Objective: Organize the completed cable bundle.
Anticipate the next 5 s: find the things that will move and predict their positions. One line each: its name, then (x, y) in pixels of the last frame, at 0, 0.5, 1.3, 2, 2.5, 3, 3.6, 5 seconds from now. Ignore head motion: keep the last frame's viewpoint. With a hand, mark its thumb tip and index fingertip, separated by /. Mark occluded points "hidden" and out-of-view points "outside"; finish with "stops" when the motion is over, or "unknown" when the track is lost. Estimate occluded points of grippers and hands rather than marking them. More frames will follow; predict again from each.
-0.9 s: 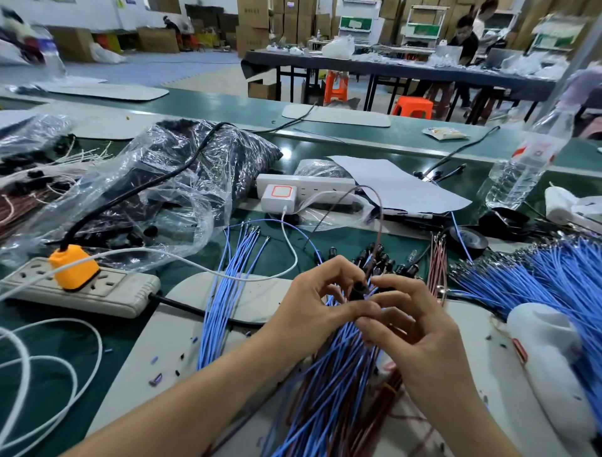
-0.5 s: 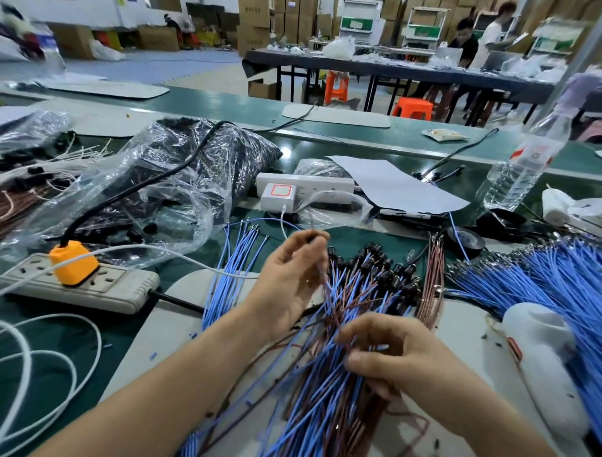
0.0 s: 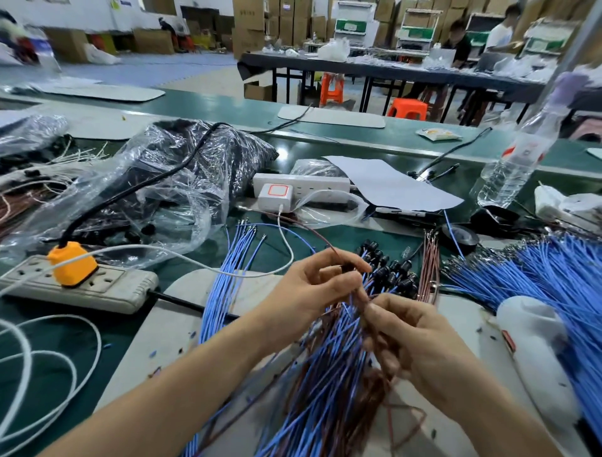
black socket with blue and brown wires: (348, 269) (321, 243) (375, 296) (376, 301) (374, 299) (374, 300) (375, 299) (317, 245)
left hand: (360, 276)/(370, 272) (337, 249)/(334, 235) (374, 300)/(383, 271) (377, 305)/(382, 283) (375, 303)/(379, 283) (373, 303)/(380, 284) (375, 302)/(380, 284) (328, 253)/(327, 243)
right hand: (365, 316)/(361, 329) (352, 345)/(350, 341) (368, 302)/(369, 294) (362, 311)/(370, 302) (364, 311)/(366, 304) (368, 310)/(366, 299) (365, 310)/(363, 304) (342, 203)/(330, 199)

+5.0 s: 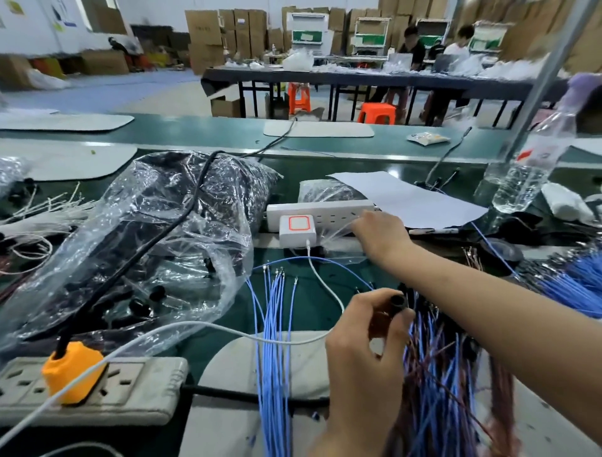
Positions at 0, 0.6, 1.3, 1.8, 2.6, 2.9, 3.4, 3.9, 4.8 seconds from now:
black socket with blue and brown wires: (396, 303) (417, 314) (442, 327) (458, 342) (443, 347) (441, 346) (446, 354) (449, 361) (450, 359)
small metal contact piece: hidden hidden (470, 323) (491, 337) (465, 343) (456, 344) hidden hidden hidden
left hand: (411, 311)/(412, 301) (428, 320)/(428, 311) (430, 325)/(452, 298) (468, 349)/(461, 317) (452, 350)/(450, 333) (450, 350)/(447, 344) (449, 355)/(461, 363) (451, 364)/(459, 372) (445, 358)/(458, 368)
right hand: (372, 229)/(354, 224) (369, 226)/(359, 225) (466, 334)/(473, 321) (505, 347)/(495, 326) (461, 348)/(468, 341) (455, 349)/(460, 343) (475, 355)/(456, 344) (471, 372)/(457, 359) (467, 370)/(469, 372)

